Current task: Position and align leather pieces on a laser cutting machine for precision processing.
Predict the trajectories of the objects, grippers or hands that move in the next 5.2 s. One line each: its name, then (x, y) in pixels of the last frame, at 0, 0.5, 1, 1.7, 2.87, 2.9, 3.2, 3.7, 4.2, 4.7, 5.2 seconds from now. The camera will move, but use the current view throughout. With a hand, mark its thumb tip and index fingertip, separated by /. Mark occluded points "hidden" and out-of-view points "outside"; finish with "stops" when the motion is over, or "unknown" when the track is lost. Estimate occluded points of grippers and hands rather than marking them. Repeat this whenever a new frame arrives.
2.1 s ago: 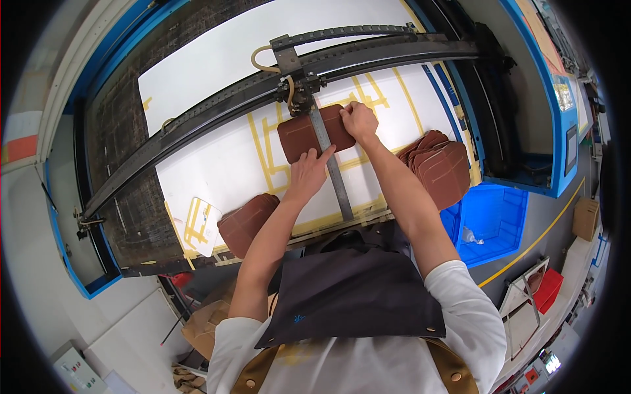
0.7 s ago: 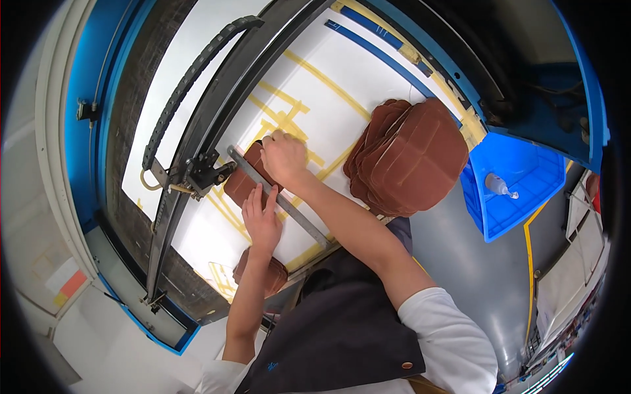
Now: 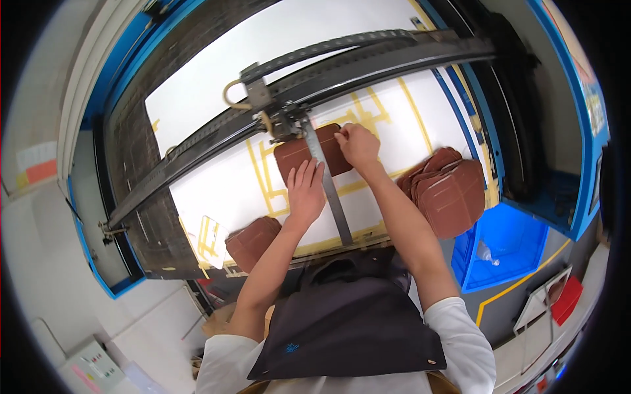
steel ruler: (327, 181) (333, 182) (334, 183) (336, 185) (354, 171) (359, 169) (374, 178) stops
left hand: (319, 183)/(319, 163) (327, 174)/(317, 158) (340, 180)/(334, 161) (333, 189)/(329, 173) (340, 228)/(339, 215) (340, 228)/(339, 215) (342, 225)/(342, 213) (335, 223)/(334, 211) (337, 224)/(337, 211) stops
right hand: (337, 135)/(344, 136) (343, 132)/(352, 134) (346, 134)/(355, 135) (358, 147)/(366, 147) (358, 195)/(363, 193) (364, 193)/(369, 191) (392, 208)/(397, 191) (600, 188)/(598, 184) unknown

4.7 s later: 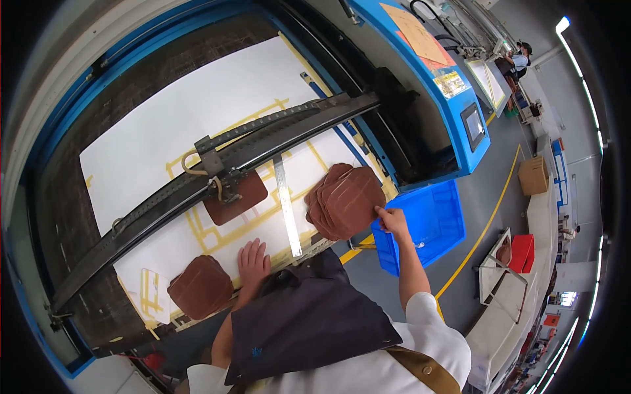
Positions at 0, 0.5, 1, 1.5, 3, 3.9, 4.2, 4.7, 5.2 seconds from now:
brown leather piece: (353, 201) (356, 200) (355, 195) (323, 244) (271, 248) stops
left hand: (266, 257)/(263, 245) (269, 256)/(265, 244) (303, 239)/(306, 239) (316, 243)/(314, 239) (254, 259)/(252, 273) stops
right hand: (376, 206)/(380, 217) (374, 213)/(376, 223) (372, 210)/(370, 219) (349, 228)/(332, 227) (284, 230)/(295, 231) stops

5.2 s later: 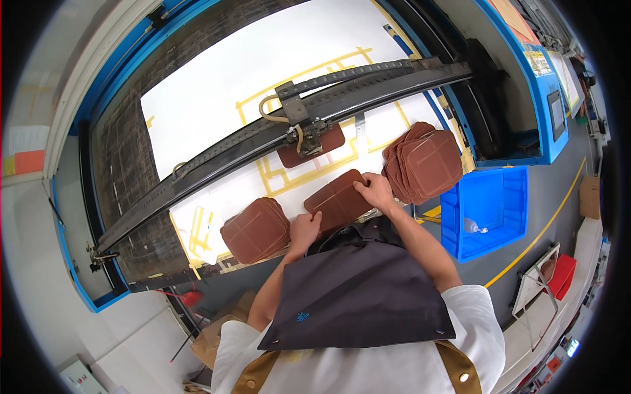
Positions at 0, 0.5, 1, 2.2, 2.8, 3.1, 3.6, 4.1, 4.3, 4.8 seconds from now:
brown leather piece: (312, 146) (312, 146) (312, 146) (324, 137) (256, 237) (254, 230) stops
brown leather piece: (338, 200) (338, 201) (338, 201) (343, 199) (345, 198) (336, 199) (312, 143) stops
left hand: (318, 211)/(315, 226) (316, 213)/(309, 223) (317, 214)/(309, 224) (314, 165)/(314, 162) (227, 245)/(224, 240) (275, 225)/(258, 214) (287, 154)/(279, 144) (279, 148)/(273, 141) (283, 150)/(275, 141) (291, 152)/(276, 137)
right hand: (355, 184)/(367, 189) (355, 185)/(367, 190) (355, 186)/(367, 190) (360, 183)/(367, 182) (364, 181)/(365, 180) (355, 185)/(356, 182) (336, 125)/(332, 121) (332, 129)/(328, 120) (335, 128)/(333, 118) (365, 176)/(373, 150)

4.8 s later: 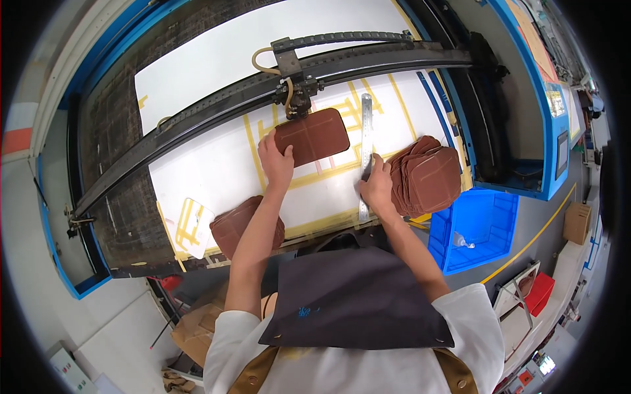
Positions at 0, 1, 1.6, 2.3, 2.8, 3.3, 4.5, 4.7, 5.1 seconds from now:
steel ruler: (367, 157) (325, 161) stops
left hand: (290, 147)/(276, 130) (318, 171)/(318, 157) (314, 155)/(323, 141) (311, 156)/(322, 142) (311, 153)/(322, 142) (308, 153)/(321, 142) stops
right hand: (364, 180)/(376, 154) (330, 171)/(328, 146) (330, 173)/(326, 144) (333, 119)/(341, 109) (335, 127)/(341, 123) (331, 117)/(338, 119) (340, 141)/(345, 133) (339, 143)/(347, 134) (342, 146)/(349, 144)

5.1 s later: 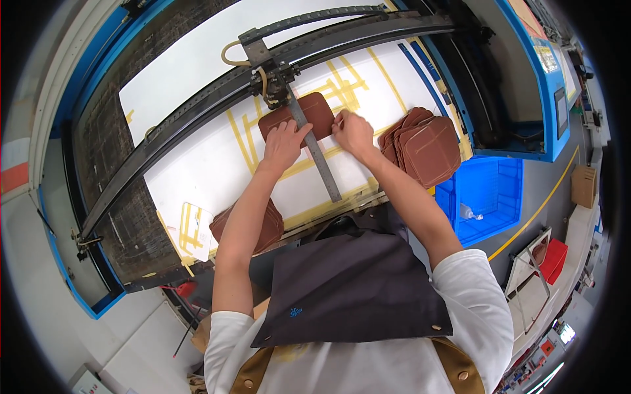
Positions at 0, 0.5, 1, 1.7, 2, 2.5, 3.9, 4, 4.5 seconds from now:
steel ruler: (313, 144) (312, 145) (353, 134) (344, 139) (350, 138) (353, 142) (357, 145) (358, 145) (361, 137)
left hand: (294, 138)/(310, 126) (292, 138)/(306, 126) (345, 183)/(342, 163) (332, 190)/(331, 168) (337, 189)/(336, 167) (342, 191)/(341, 171) (345, 194)/(344, 176) (345, 193)/(345, 176) (362, 183)/(361, 174)
right hand: (332, 129)/(339, 126) (319, 161)/(326, 161) (349, 169)/(350, 174) (565, 122)/(562, 121) (571, 130)/(568, 127) (443, 158)/(443, 156) (455, 152)/(458, 157) (460, 150)/(461, 150) (435, 157)/(427, 145)

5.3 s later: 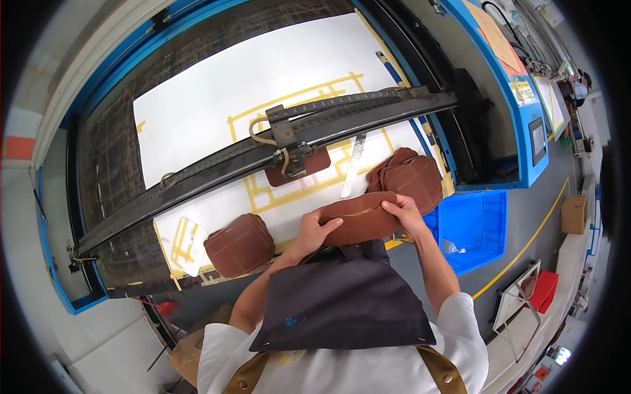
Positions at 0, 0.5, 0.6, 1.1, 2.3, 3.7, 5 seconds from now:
brown leather piece: (359, 218) (335, 210) stops
left hand: (340, 220)/(340, 211) (305, 211)/(306, 211) (301, 211)/(303, 213) (299, 217)/(297, 216) (300, 216)/(297, 215) (265, 168)/(255, 164) (258, 237)/(243, 224)
right hand: (384, 203)/(377, 198) (358, 195)/(363, 197) (358, 194)/(363, 196) (357, 195)/(361, 196) (361, 196)/(364, 196) (363, 194)/(366, 196) (354, 196)/(353, 193)

